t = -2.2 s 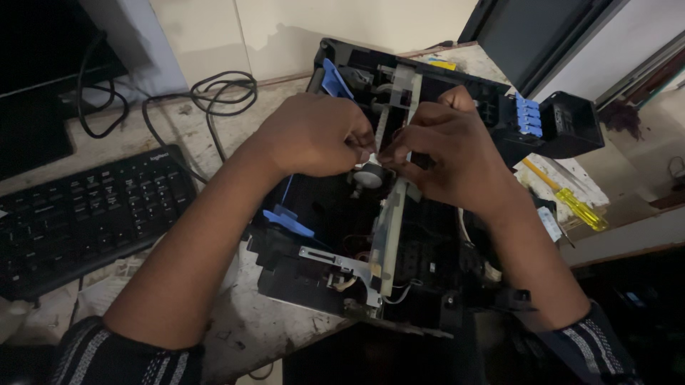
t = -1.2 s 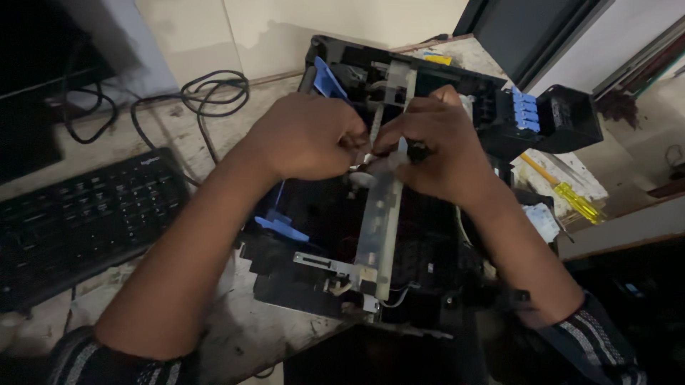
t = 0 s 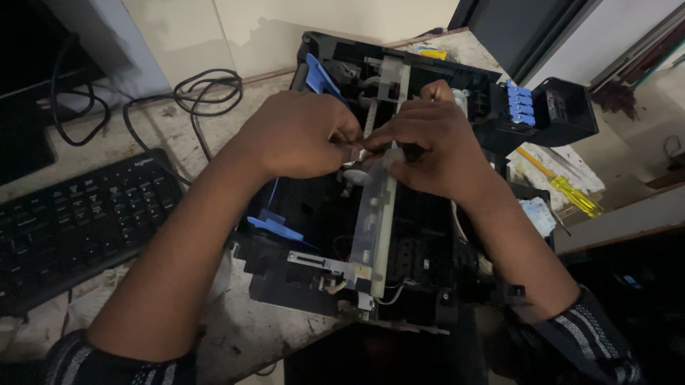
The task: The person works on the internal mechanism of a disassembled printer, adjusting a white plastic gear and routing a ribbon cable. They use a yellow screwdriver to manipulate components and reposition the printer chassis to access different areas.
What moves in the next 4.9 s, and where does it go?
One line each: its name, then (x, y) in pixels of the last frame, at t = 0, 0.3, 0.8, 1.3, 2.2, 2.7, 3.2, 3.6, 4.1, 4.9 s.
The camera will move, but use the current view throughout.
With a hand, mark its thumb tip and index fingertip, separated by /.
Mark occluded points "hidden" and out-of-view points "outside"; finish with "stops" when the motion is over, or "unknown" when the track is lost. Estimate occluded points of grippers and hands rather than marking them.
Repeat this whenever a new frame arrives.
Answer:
white ribbon cable: (361, 155) (361, 155) (363, 154) (363, 156) (369, 149) (371, 148) (375, 148) (370, 151) (366, 153) (365, 154)
left hand: (349, 160)/(349, 149) (350, 158)/(352, 147) (347, 158)/(352, 146) (351, 155)/(352, 149) (359, 148)/(356, 148) (366, 146)/(358, 144) (366, 146)/(361, 145) (358, 151)/(358, 145) stops
right hand: (391, 163)/(375, 147) (390, 160)/(374, 148) (384, 138)/(377, 130) (375, 166)/(382, 145) (380, 148)/(392, 127) (379, 147)/(397, 129) (384, 151)/(399, 124) (383, 165)/(409, 157) (382, 169)/(380, 161) (382, 166)/(380, 161)

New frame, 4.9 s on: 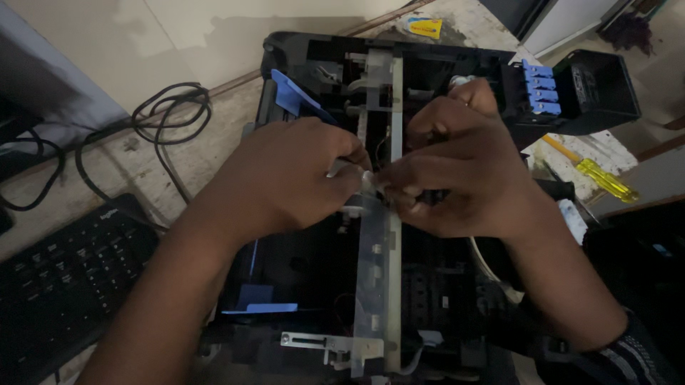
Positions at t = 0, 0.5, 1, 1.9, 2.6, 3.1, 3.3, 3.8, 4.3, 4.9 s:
right hand: (389, 189)/(388, 188) (386, 191)/(385, 192) (389, 193)/(389, 194) (390, 190)/(389, 186) (391, 191)/(393, 185) (386, 191)/(409, 170) (389, 191)/(408, 173) (405, 178)/(403, 169) (394, 185)/(387, 178) (392, 183)/(388, 175)

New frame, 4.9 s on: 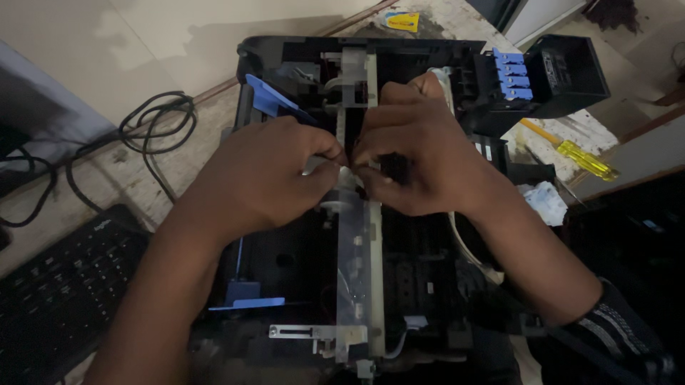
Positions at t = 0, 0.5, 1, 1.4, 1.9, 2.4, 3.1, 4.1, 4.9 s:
white ribbon cable: (344, 172) (347, 172) (346, 172) (348, 177) (337, 193) (324, 217) (300, 261) (300, 261) (272, 236)
translucent plastic strip: (352, 262) (352, 262) (352, 262) (352, 262) (352, 262) (352, 262) hidden (361, 277) hidden
left hand: (333, 176)/(326, 169) (335, 174)/(328, 168) (337, 173)/(327, 164) (335, 171)/(330, 159) (324, 182)/(324, 164) (333, 215)/(326, 192) (393, 287)/(374, 233) (383, 299)/(382, 254) (486, 340)/(425, 268)
right hand: (369, 176)/(364, 168) (366, 186)/(370, 174) (378, 184)/(381, 174) (398, 106)/(405, 97) (393, 151)/(379, 135) (372, 218)/(353, 206) (434, 215)/(415, 200) (603, 333)/(608, 325) (330, 216)/(293, 204)

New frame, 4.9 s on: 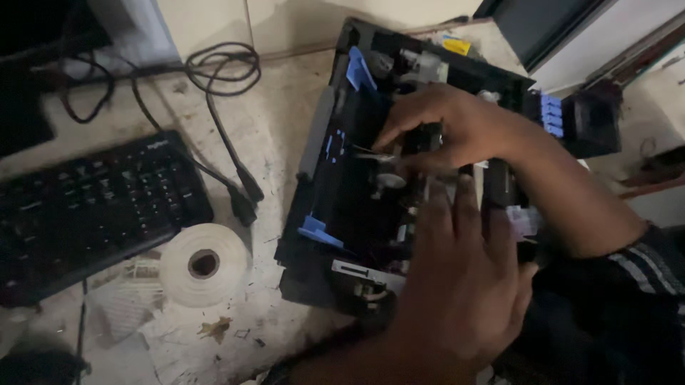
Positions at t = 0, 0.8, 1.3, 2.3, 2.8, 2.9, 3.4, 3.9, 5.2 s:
white ribbon cable: (376, 156) (376, 168) (379, 200) (381, 197) (387, 196) (383, 197) (386, 198) (382, 203) (388, 212)
left hand: (533, 273)/(494, 212) (502, 256)/(481, 229) (500, 249)/(477, 223) (504, 245)/(481, 228) (507, 264)/(481, 240) (510, 242)/(485, 230) (505, 259)/(484, 229) (509, 250)/(490, 223) (508, 260)/(481, 247)
right hand: (404, 166)/(380, 146) (413, 166)/(400, 156) (436, 169)/(401, 163) (435, 169)/(406, 176) (447, 180)/(414, 176) (448, 176)/(410, 175) (450, 178)/(411, 174) (451, 164)/(407, 165) (453, 180)/(416, 177)

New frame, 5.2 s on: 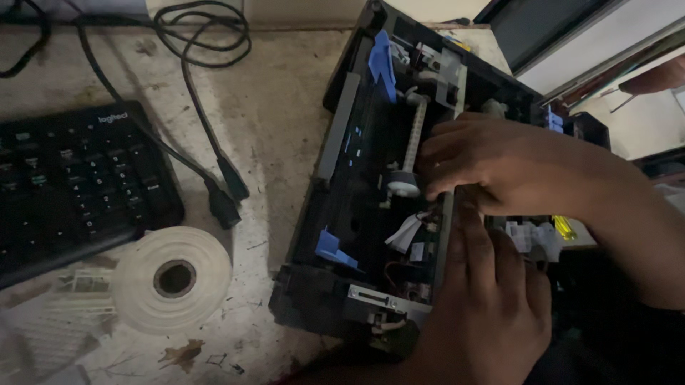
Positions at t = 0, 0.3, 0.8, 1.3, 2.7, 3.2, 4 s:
white ribbon cable: (405, 232) (409, 230) (408, 231) (408, 227) (420, 206) (398, 202) (406, 199)
left hand: (529, 293)/(498, 276) (536, 288)/(506, 259) (533, 294)/(503, 265) (536, 293)/(507, 268) (531, 282)/(499, 266) (532, 275)/(498, 259) (535, 276)/(502, 262)
right hand: (467, 199)/(428, 192) (465, 200)/(431, 192) (473, 184)/(432, 189) (459, 178)/(430, 178) (460, 173)/(430, 173) (465, 208)/(430, 192) (477, 208)/(435, 181)

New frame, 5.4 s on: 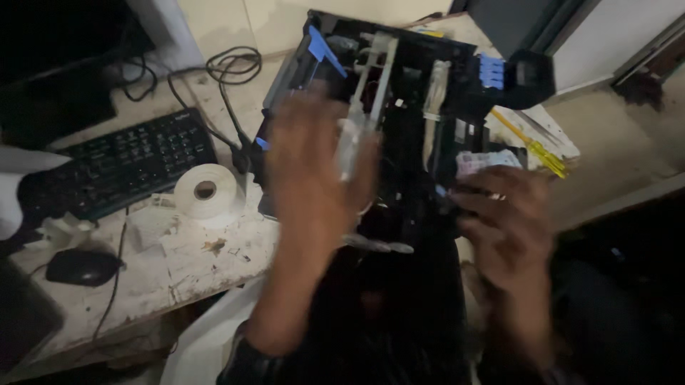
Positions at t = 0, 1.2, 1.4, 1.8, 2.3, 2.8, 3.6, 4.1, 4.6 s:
black disassembled printer: (380, 128) (342, 139) (333, 143) (316, 125) (323, 113) (330, 94) (332, 109) stops
translucent plastic strip: (350, 144) (350, 144) hidden hidden hidden hidden hidden (416, 92) (414, 94)
left hand: (366, 138)/(339, 114) (268, 232)/(261, 207) (295, 259)/(287, 241) (372, 235)/(374, 216) (442, 206)/(435, 176) (366, 107)/(363, 70) (376, 91)/(390, 84) (391, 108)/(404, 97) (378, 103)/(385, 99)
right hand: (461, 219)/(460, 194) (454, 163)/(457, 158) (457, 155)/(458, 149) (438, 96)/(433, 98) (420, 57)/(413, 71) outside (396, 81)/(388, 65) (393, 79)/(384, 72) (393, 79)/(387, 73)

